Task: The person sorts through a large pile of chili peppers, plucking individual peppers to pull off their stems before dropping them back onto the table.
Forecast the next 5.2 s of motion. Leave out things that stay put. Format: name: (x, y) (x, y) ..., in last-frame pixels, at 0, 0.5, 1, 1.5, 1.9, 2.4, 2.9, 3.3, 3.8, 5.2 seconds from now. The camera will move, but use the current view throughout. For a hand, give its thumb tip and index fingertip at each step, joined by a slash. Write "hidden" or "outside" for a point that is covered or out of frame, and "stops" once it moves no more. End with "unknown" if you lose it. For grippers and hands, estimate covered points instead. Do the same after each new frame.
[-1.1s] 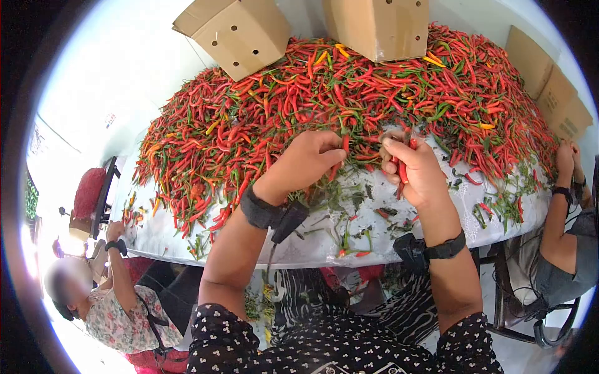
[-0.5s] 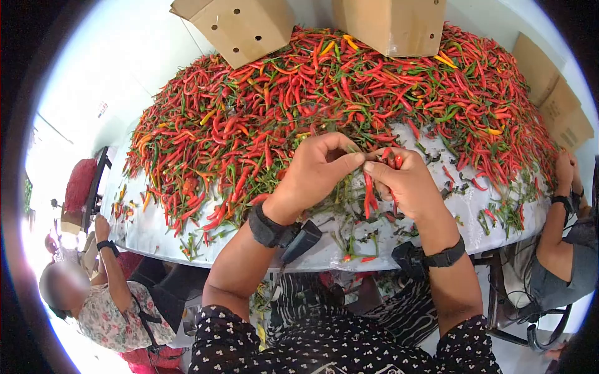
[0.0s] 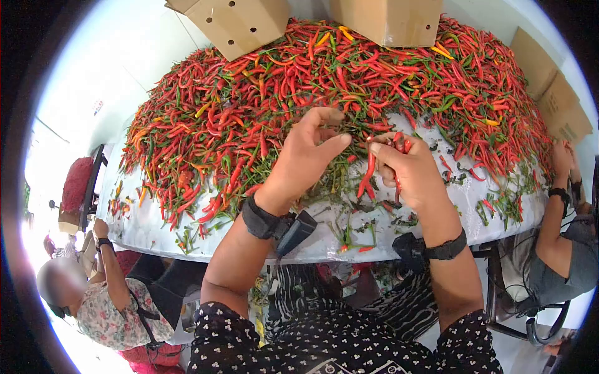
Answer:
bunch of red chili peppers: (400, 154) (384, 173) (398, 155) (392, 148) (396, 153) (397, 139) (413, 140) (404, 137) (439, 135) (423, 142)
red chili pepper with pale end: hidden (329, 154) (324, 139) (337, 149) (327, 145) (312, 140) (344, 159) (349, 146) hidden (356, 151)
left hand: (349, 140)/(343, 123) (338, 134)/(344, 127) (343, 136)/(346, 135) (362, 157)/(363, 162) (357, 155)/(350, 159) (331, 130)/(337, 137) (345, 164)/(342, 154) (371, 146)/(363, 147) (366, 151)/(362, 140) (372, 156)/(364, 158)
right hand: (373, 146)/(373, 148) (371, 178)/(381, 175) (373, 161)/(374, 160) (371, 146)/(368, 142) (371, 150)/(370, 139) (380, 140)/(377, 141) (392, 124)/(384, 129) (377, 144)/(379, 145) (437, 108)/(431, 108) (399, 136)/(397, 136)

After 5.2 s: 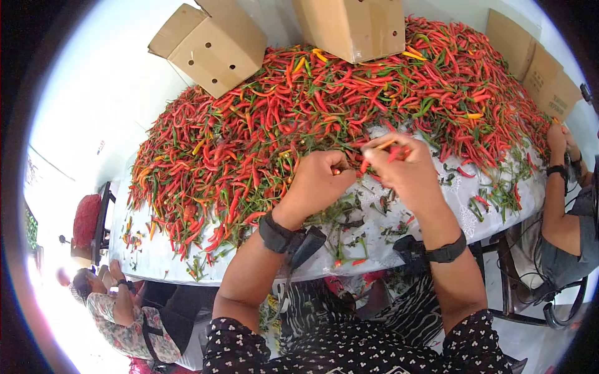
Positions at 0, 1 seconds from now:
bunch of red chili peppers: (393, 153) (404, 140)
left hand: (352, 174)/(345, 177) (341, 165)/(340, 156)
right hand: (368, 152)/(367, 152) (384, 128)/(381, 140)

